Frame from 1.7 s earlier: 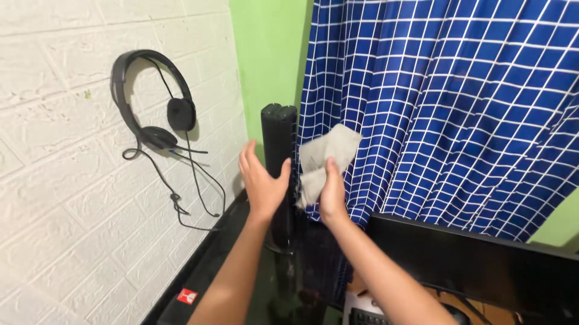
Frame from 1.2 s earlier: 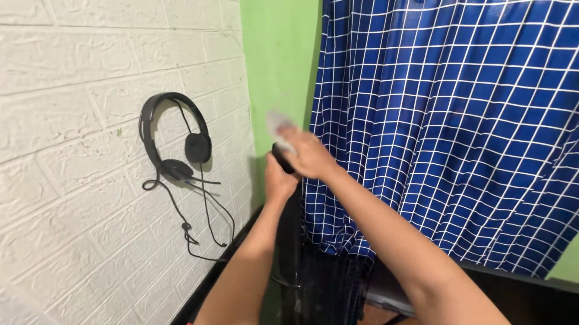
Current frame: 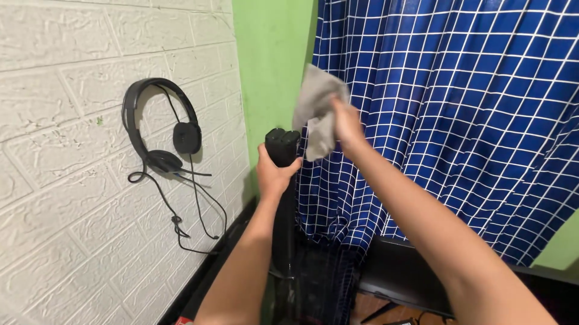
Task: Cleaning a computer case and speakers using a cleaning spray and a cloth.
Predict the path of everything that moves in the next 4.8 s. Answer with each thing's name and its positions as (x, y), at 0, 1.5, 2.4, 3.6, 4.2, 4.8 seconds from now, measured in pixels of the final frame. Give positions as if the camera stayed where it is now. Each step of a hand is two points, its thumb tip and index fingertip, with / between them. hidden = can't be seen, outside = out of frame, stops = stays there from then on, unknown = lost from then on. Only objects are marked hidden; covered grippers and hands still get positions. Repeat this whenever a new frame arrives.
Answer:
gray cleaning cloth: (318, 108) (262, 142) (296, 161) (297, 226) (305, 173) (301, 228)
left hand: (301, 158)/(272, 143) (306, 168)/(275, 145) (287, 165)/(271, 145) (299, 173)/(277, 161) (291, 193)/(278, 182) (293, 191)/(277, 179)
right hand: (333, 97)/(324, 106) (266, 144)/(265, 131) (296, 179)/(303, 148) (290, 235)/(302, 220) (298, 191)/(306, 176) (297, 230)/(303, 218)

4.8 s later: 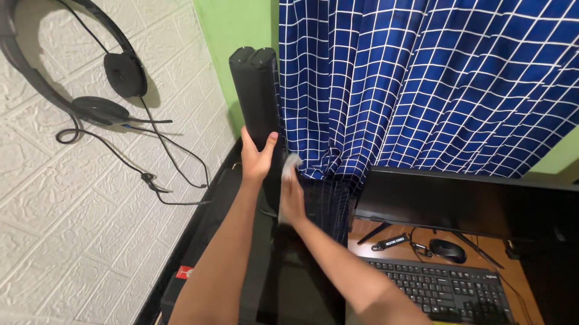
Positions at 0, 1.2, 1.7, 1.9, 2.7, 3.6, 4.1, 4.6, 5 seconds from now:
gray cleaning cloth: (289, 172) (305, 201) (258, 198) (241, 204) (251, 141) (262, 126) (250, 159) (261, 197) (272, 213)
left hand: (275, 133)/(254, 122) (266, 154)/(237, 146) (254, 198)/(266, 194) (220, 196)/(236, 183) (258, 133)/(263, 130) (265, 132)/(273, 132) (262, 165)/(262, 172) (278, 216)/(276, 193) (297, 226)/(285, 210)
right hand: (285, 175)/(290, 161) (304, 196)/(300, 189) (284, 185)/(275, 183) (293, 122)/(317, 101) (276, 106)/(285, 94) (285, 166)/(297, 148) stops

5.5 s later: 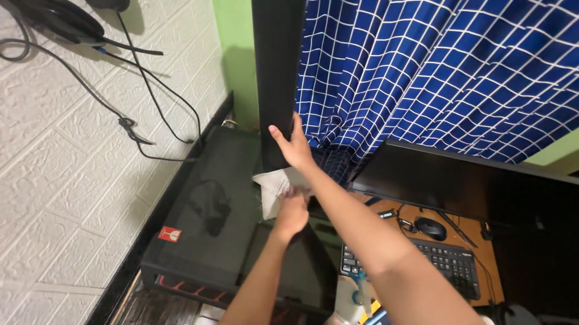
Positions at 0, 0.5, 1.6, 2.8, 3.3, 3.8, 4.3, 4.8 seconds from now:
gray cleaning cloth: (279, 189) (314, 184) outside outside outside (517, 289) (506, 243) outside
left hand: (301, 204)/(305, 191) (307, 181)/(312, 168) outside/(486, 305) outside outside/(476, 323) (454, 294)/(449, 253) (469, 237)/(470, 200) outside
right hand: (272, 127)/(291, 107) (316, 186)/(327, 156) outside outside outside (552, 287)/(516, 266) (537, 241)/(508, 226) outside

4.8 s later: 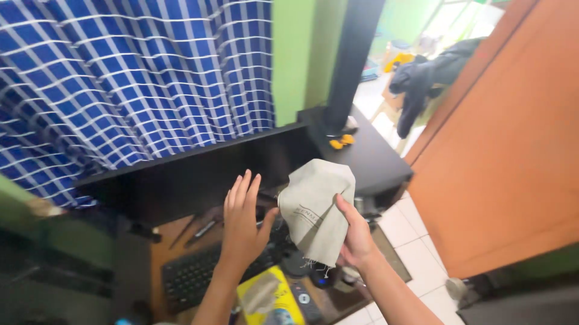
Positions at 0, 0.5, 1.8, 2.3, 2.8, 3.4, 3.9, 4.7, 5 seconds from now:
gray cleaning cloth: (317, 208) (446, 189) (380, 59) outside outside outside outside (347, 70) (351, 62)
left hand: (277, 210)/(257, 176) (408, 200)/(392, 166) (391, 74)/(373, 42) outside outside outside outside outside (346, 16)/(320, 17)
right hand: (340, 197)/(316, 194) (461, 187)/(440, 183) (389, 61)/(373, 55) outside outside (370, 1)/outside (352, 5)/outside (346, 78)/(351, 48) (350, 41)/(349, 18)

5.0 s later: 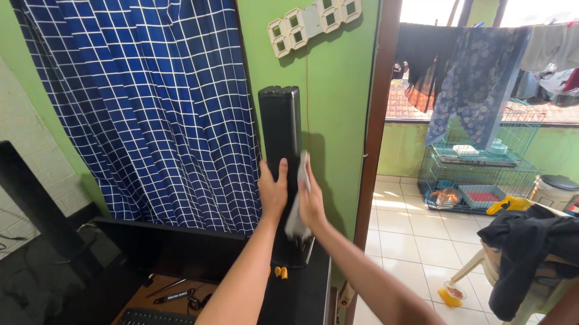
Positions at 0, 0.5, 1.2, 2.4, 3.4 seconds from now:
gray cleaning cloth: (300, 199) (297, 172) (303, 140) (324, 154) (320, 235)
left hand: (284, 159)/(272, 154) (266, 159)/(278, 160) (283, 164)/(271, 159) stops
right hand: (303, 179)/(308, 158) (290, 196)/(284, 168) (313, 113)/(331, 95) (327, 137)/(330, 127) (324, 224)/(322, 230)

